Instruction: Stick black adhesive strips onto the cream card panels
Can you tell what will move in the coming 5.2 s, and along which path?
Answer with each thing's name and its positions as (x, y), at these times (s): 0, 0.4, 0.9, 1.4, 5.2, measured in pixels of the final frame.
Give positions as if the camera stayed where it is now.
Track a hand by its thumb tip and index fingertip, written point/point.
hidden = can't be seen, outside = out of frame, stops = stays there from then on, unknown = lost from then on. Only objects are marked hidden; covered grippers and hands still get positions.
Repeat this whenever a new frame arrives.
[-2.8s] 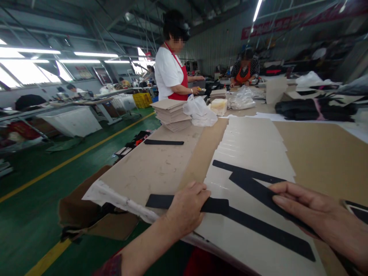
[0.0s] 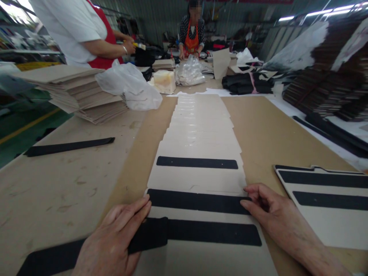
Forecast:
bunch of black adhesive strips: (98, 247) (97, 248) (95, 250) (108, 238) outside
left hand: (135, 233)/(152, 205) (135, 232)/(152, 206) (133, 236)/(152, 205) (149, 232)/(175, 198) outside
right hand: (243, 199)/(244, 194) (244, 197)/(247, 196) (245, 198)/(245, 202) (239, 211)/(204, 197) outside

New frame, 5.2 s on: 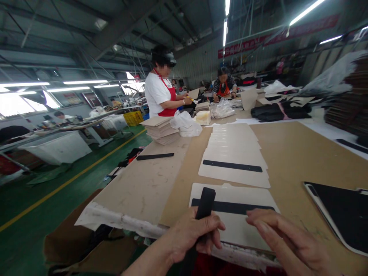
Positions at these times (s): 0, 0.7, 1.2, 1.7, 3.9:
bunch of black adhesive strips: (197, 234) (211, 235) (217, 231) (173, 223) (173, 209)
black adhesive strip: hidden (222, 210) (234, 233) (311, 184) (230, 193)
left hand: (221, 216)/(223, 228) (241, 225)/(235, 234) (237, 224)/(249, 241) (188, 225)/(197, 223) (189, 212)/(198, 193)
right hand: (259, 229)/(248, 221) (235, 220)/(227, 209) (236, 225)/(233, 240) (291, 163)/(288, 168) (262, 193)/(265, 192)

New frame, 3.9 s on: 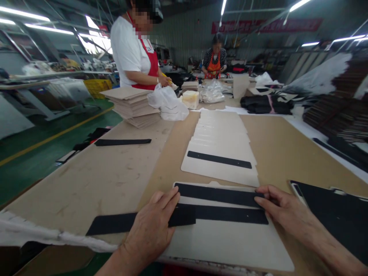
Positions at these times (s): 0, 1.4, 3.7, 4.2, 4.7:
bunch of black adhesive strips: (143, 221) (140, 221) (144, 196) (148, 201) outside
black adhesive strip: (219, 195) (221, 187) hidden outside outside
cream card panel with black back: (220, 164) (220, 164) (220, 164) (218, 176) (215, 227)
left hand: (166, 222)/(179, 195) (166, 218)/(179, 194) (172, 185)/(180, 176) (174, 197)/(183, 186) (210, 275)/outside

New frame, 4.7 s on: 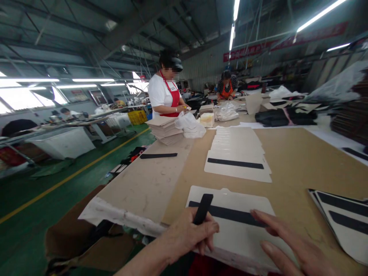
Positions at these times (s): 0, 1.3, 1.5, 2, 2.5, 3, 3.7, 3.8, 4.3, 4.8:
bunch of black adhesive strips: (195, 226) (224, 236) (224, 236) (225, 226) (167, 220) (172, 211) (172, 212) (172, 212) (170, 209) (167, 208)
black adhesive strip: hidden hidden (229, 210) (239, 222) (233, 210) (230, 202) (227, 201) (227, 201) (230, 197) (227, 196)
left hand: (219, 225)/(213, 234) (254, 229)/(247, 230) (253, 232)/(249, 224) (252, 244)/(248, 248) (187, 219)/(192, 218) (189, 213)/(195, 202) (192, 216)/(195, 195) (192, 216)/(195, 196) (189, 213)/(195, 195) (187, 209)/(196, 195)
right hand: (258, 242)/(248, 211) (242, 214)/(233, 198) (241, 214)/(233, 201) (246, 212)/(234, 214) unknown

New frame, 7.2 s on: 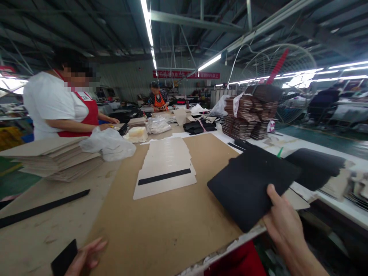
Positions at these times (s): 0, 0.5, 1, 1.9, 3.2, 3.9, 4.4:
bunch of black adhesive strips: hidden (75, 265) (101, 228) outside outside outside outside
cream card panel with black back: (253, 184) (265, 194) (225, 197) stops
cream card panel with black back: (165, 179) (165, 179) (167, 181) (166, 250) stops
right hand: (267, 186)/(263, 181) (273, 198)/(267, 194) (199, 195)/(197, 189) (164, 259)/(160, 231) unknown

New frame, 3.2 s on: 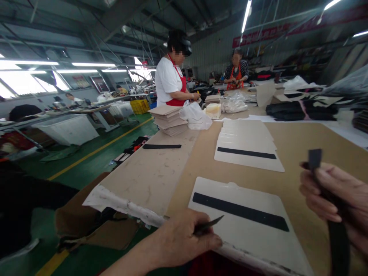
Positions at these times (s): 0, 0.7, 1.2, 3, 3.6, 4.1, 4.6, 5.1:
bunch of black adhesive strips: (193, 228) (181, 205) (180, 205) (173, 204) (176, 201) stops
left hand: (219, 237)/(211, 242) (199, 207)/(205, 198) (199, 207)/(203, 190) (196, 206)/(202, 186) (195, 203)/(203, 187) (195, 204)/(203, 187) (198, 201)/(205, 184) (205, 196)/(210, 184)

